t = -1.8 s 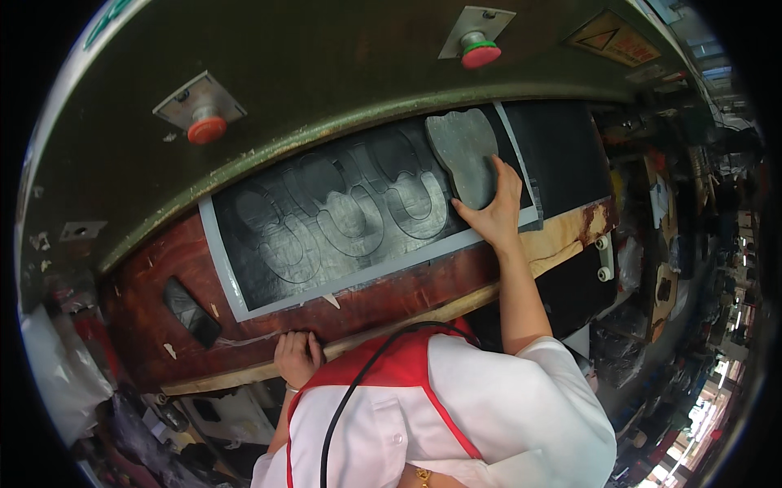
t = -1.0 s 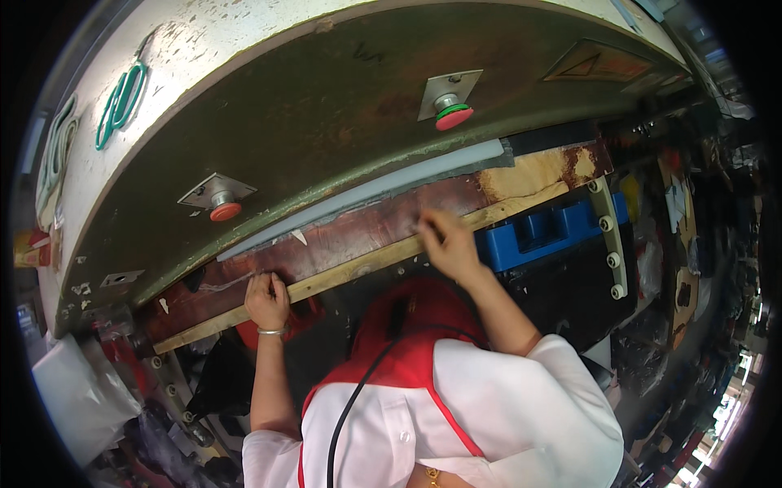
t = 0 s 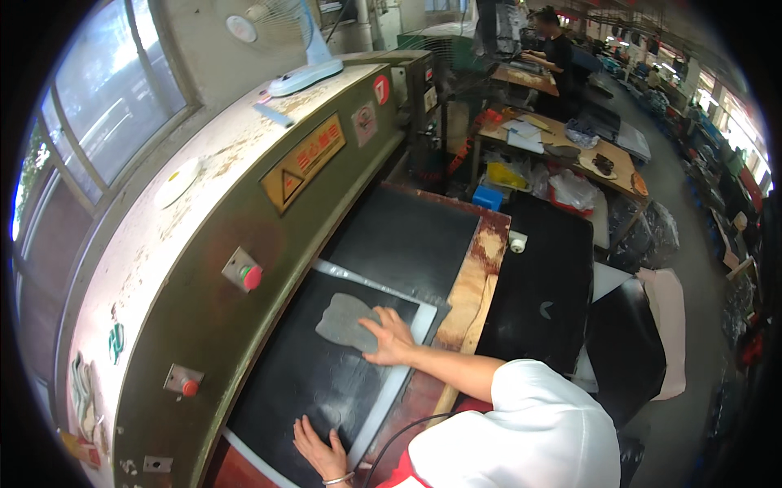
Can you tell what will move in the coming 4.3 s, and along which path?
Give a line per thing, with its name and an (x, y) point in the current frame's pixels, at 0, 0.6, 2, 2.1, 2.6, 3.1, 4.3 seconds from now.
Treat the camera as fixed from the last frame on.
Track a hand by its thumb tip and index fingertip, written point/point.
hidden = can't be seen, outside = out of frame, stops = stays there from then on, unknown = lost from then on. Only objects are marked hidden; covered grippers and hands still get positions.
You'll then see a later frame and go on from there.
grey metal cutting die: (351, 322) (440, 264) stops
black leather sheet: (312, 384) (365, 360) (335, 390) (334, 390) (344, 383) (333, 383) (324, 381)
bunch of black U-shaped leather pieces: hidden hidden (382, 361) (390, 367) (223, 369) (348, 396) (311, 436)
left hand: (330, 435)/(307, 420) (379, 443)/(360, 432) (409, 385)/(391, 369) (408, 385)/(392, 372) (225, 399)/(243, 402) (348, 420)/(348, 415) (282, 477)/(296, 472)
right hand: (366, 354)/(359, 317) (450, 307)/(457, 276) (419, 369)/(409, 373) (416, 367)/(402, 373) (413, 367)/(399, 371) (387, 403)/(368, 407) (366, 433)/(352, 438)

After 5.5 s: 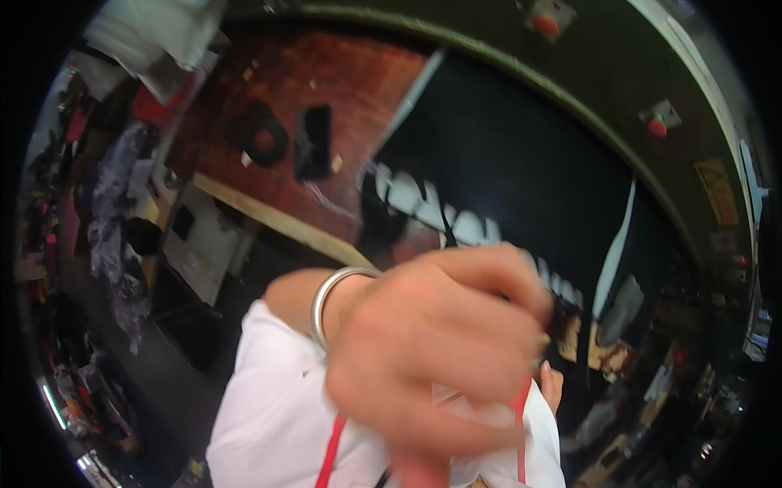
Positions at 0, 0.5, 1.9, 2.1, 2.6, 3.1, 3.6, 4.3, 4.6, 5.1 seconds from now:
grey metal cutting die: (621, 309) (621, 309) (621, 309) (621, 309) (621, 309) (621, 309) (475, 116) (531, 112) stops
black leather sheet: (507, 177) (507, 177) (507, 177) (507, 177) (511, 151) (531, 156) (514, 194) (485, 171) (481, 161) (498, 164)
red-brown wooden sliding table: (367, 244) (367, 244) (367, 244) (472, 144) (444, 114) (422, 140) (436, 224) (481, 155) (507, 128) (510, 148)
left hand: (472, 418)/(483, 385) (611, 438)/(621, 427) (413, 118)/(414, 99) (382, 115)/(379, 110) (424, 109)/(413, 113) (410, 139)/(402, 146) (368, 191)/(354, 196) (393, 123)/(380, 129) (400, 92)/(390, 97) (383, 115)/(377, 124)
right hand: (552, 363)/(527, 359) (597, 307)/(617, 304) (557, 147)/(565, 142) (637, 148)/(630, 149) (634, 209)/(637, 208) (626, 224)/(633, 227) (471, 157)/(506, 130) (621, 117)/(637, 131) (618, 159)/(626, 167) (608, 229)/(614, 233)

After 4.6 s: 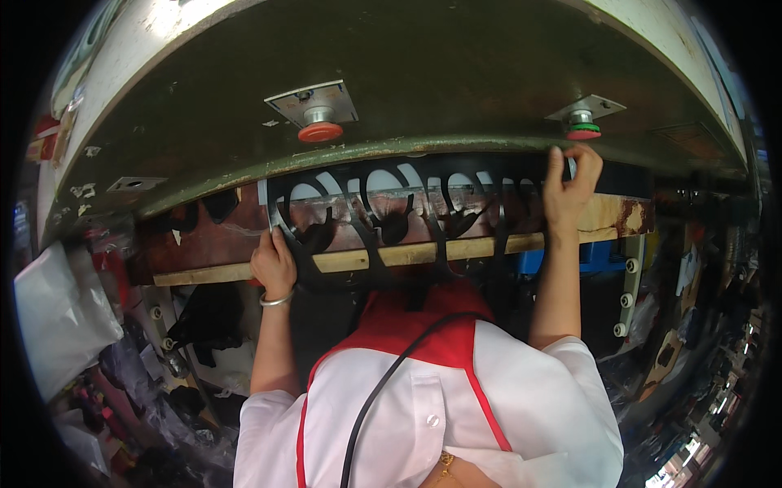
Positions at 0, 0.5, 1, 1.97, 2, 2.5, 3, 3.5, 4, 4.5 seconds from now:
grey metal cutting die: (414, 171) (414, 171) (435, 208) (459, 174) (459, 174) (468, 161) (525, 206) (602, 307) stops
black leather sheet: (403, 195) (420, 210) (423, 236) (405, 192) (406, 191) (426, 207) (418, 232) (416, 219) (403, 194) (428, 209)
red-brown wooden sliding table: (391, 232) (399, 264) (401, 326) (409, 222) (410, 222) (421, 270) (415, 330) (424, 290) (419, 228) (275, 362)
left hand: (277, 226)/(275, 228) (279, 264)/(281, 267) (311, 329)/(298, 325) (274, 222)/(270, 224) (273, 221)/(270, 223) (278, 268)/(281, 270) (304, 333)/(303, 332) (292, 296)/(291, 295) (269, 220)/(268, 228) (277, 282)/(279, 272)
right hand: (551, 155)/(566, 159) (567, 225)/(575, 221) (446, 268)/(480, 217) (547, 160)/(569, 157) (556, 166)/(576, 161) (572, 231)/(575, 228) (529, 265)/(548, 226) (544, 194)/(572, 185) (546, 161)/(562, 159) (565, 256)/(567, 256)

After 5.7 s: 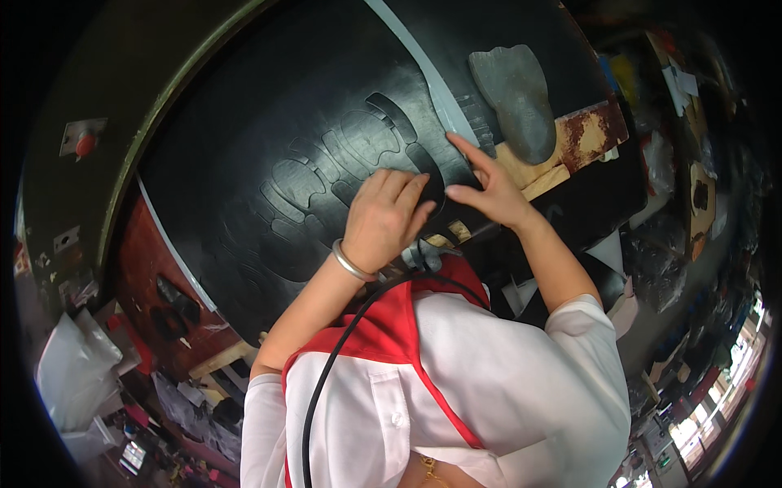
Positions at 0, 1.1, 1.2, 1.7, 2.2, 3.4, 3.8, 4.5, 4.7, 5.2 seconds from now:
grey metal cutting die: (514, 101) (514, 101) (514, 101) (514, 101) (514, 101) (514, 101) (514, 101) (514, 101) (514, 101) (503, 56)
black leather sheet: (312, 152) (283, 183) (283, 187) (287, 169) (277, 167) (258, 164) (249, 169) (261, 157) (305, 129) (300, 121)
bunch of black U-shaped leather pieces: (422, 165) (341, 191) (332, 191) (218, 229) (238, 214) (115, 301) (108, 346) hidden hidden hidden
left hand: (427, 204)/(427, 177) (345, 217)/(337, 194) (327, 199)/(325, 186) (278, 252)/(257, 236) (209, 221)/(220, 211) (109, 318)/(110, 315) (109, 343)/(102, 345) (207, 229)/(189, 214) (196, 218)/(181, 200) (216, 237)/(201, 216)
right hand: (449, 192)/(450, 134) (380, 212)/(388, 209) (359, 249)/(361, 221) (335, 233)/(354, 247) (315, 283)/(304, 259) (288, 294)/(261, 271) (347, 232)/(337, 209) (514, 119)/(532, 96) (489, 124)/(509, 96) (498, 103)/(531, 80)

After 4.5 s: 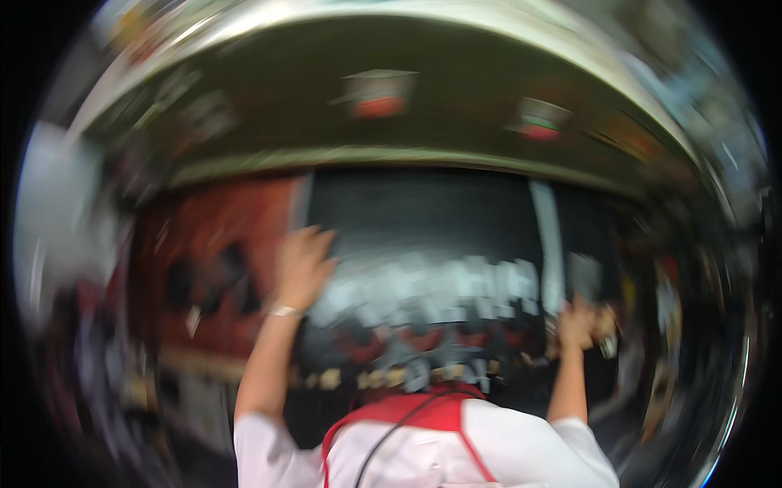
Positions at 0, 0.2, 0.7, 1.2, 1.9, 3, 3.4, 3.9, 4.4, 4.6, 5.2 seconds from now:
grey metal cutting die: (585, 278) (585, 278) (582, 268) (354, 223) (386, 154) (386, 154) (349, 135) (402, 142) (419, 188) stops
black leather sheet: (422, 250) (447, 252) (455, 246) (431, 235) (424, 215) (442, 208) (414, 192) (409, 193) (407, 220) (407, 226) (427, 213)
red-brown wooden sliding table: (367, 360) (367, 360) (367, 360) (367, 360) (380, 305) (363, 299) (359, 341) (376, 326) (379, 291) (382, 280) (420, 263)
left hand: (325, 264)/(322, 239) (316, 246)/(316, 221) (330, 277)/(333, 250) (328, 261)/(314, 233) (291, 249)/(284, 248) (292, 255)/(285, 260) (299, 258)/(290, 264) (302, 250)/(293, 256) (292, 241)/(287, 245) (282, 239)/(274, 240) (278, 257)/(271, 258)
right hand: (561, 307)/(576, 295) (547, 305)/(566, 291) (563, 294)/(584, 284) (373, 265)/(390, 220) (506, 134)/(507, 141) (377, 201)/(399, 160) (347, 208)/(359, 158) (415, 198)/(424, 152) (494, 149)/(516, 156) (484, 183)/(505, 181) (524, 248)/(528, 248)

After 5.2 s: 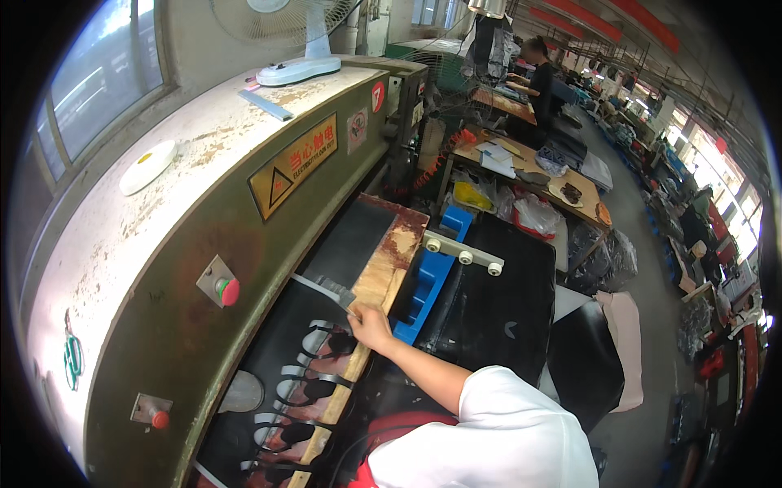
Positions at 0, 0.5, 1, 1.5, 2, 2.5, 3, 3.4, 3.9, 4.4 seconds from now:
grey metal cutting die: (242, 392) (271, 424) (286, 373) (279, 366) (273, 360) (267, 354) (287, 341) (299, 321) hidden hidden
black leather sheet: (269, 384) (315, 387) (301, 410) (275, 393) (264, 369) (272, 395) (305, 404) (303, 401) (254, 401) (260, 370)
red-brown wooden sliding table: (328, 384) (379, 458) (376, 465) (312, 418) (284, 383) (334, 431) (380, 448) (370, 442) (287, 414) (288, 378)
left hand: outside outside outside outside (213, 474)/(214, 481) outside outside outside (222, 484)/(226, 486) (210, 473)/(213, 476)
right hand: (347, 316)/(350, 311) (315, 441)/(291, 407) (329, 393)/(307, 356) (214, 340)/(233, 320) (311, 302)/(318, 297) (306, 343)/(306, 310) (318, 359)/(321, 323) (329, 345)/(323, 309) (212, 338)/(231, 320) (308, 296)/(317, 292)

